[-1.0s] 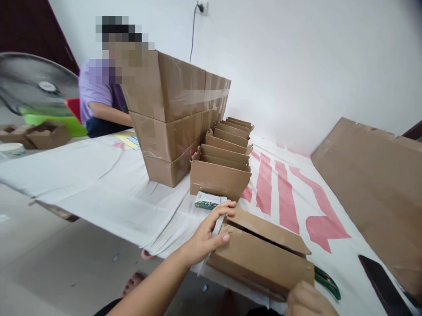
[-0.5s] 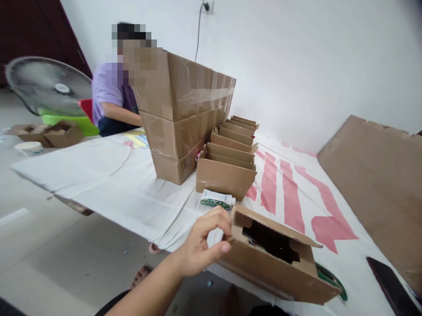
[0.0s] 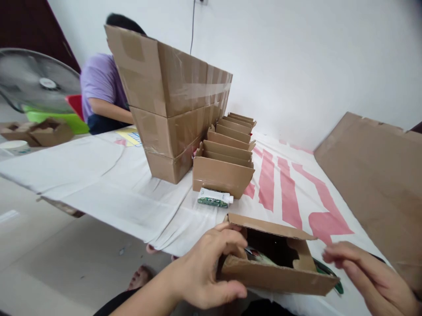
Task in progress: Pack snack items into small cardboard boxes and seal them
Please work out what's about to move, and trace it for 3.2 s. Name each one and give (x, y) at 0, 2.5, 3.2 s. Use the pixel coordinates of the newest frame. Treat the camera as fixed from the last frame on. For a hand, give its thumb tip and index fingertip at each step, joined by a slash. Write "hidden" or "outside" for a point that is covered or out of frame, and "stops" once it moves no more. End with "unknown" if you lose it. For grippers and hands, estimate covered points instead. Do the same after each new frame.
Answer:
small open cardboard box: (276, 257) (274, 245) (273, 243)
white and yellow snack pouches: (262, 258) hidden (290, 166)
left hand: (248, 301)/(248, 248) (244, 270)/(239, 266) (203, 241)/(205, 204)

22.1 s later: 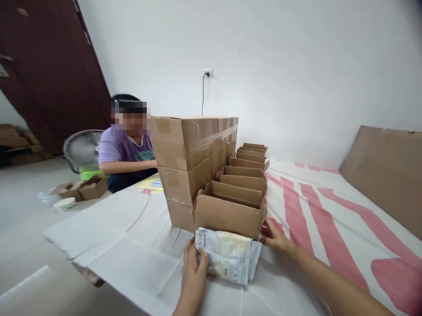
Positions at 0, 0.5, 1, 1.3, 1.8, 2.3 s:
small open cardboard box: hidden (230, 214) (228, 212) (235, 212) (239, 208) (239, 206)
white and yellow snack pouches: (227, 255) (233, 256) (232, 258) (232, 256) (233, 254) (233, 243)
left hand: (203, 250)/(200, 238) (210, 249)/(205, 236) (211, 248)/(210, 241) (212, 248)/(209, 244) (212, 249)/(208, 245) (207, 247)/(200, 242)

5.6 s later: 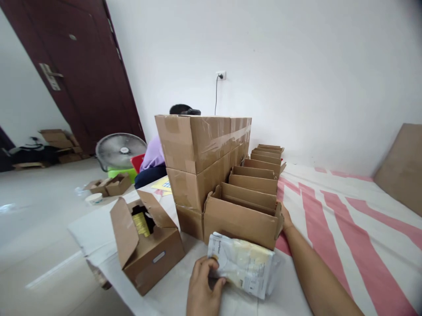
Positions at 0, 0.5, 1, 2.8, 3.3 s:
small open cardboard box: (242, 220) (246, 216) (250, 213) (238, 224) (238, 224)
white and yellow snack pouches: (242, 265) (242, 261) (241, 261) (243, 254) (243, 254)
small cardboard box with white label and yellow contents: (149, 245) (149, 245) (149, 245) (140, 243) outside
left hand: (218, 279)/(217, 271) (220, 275)/(221, 249) (225, 278)/(229, 252) unknown

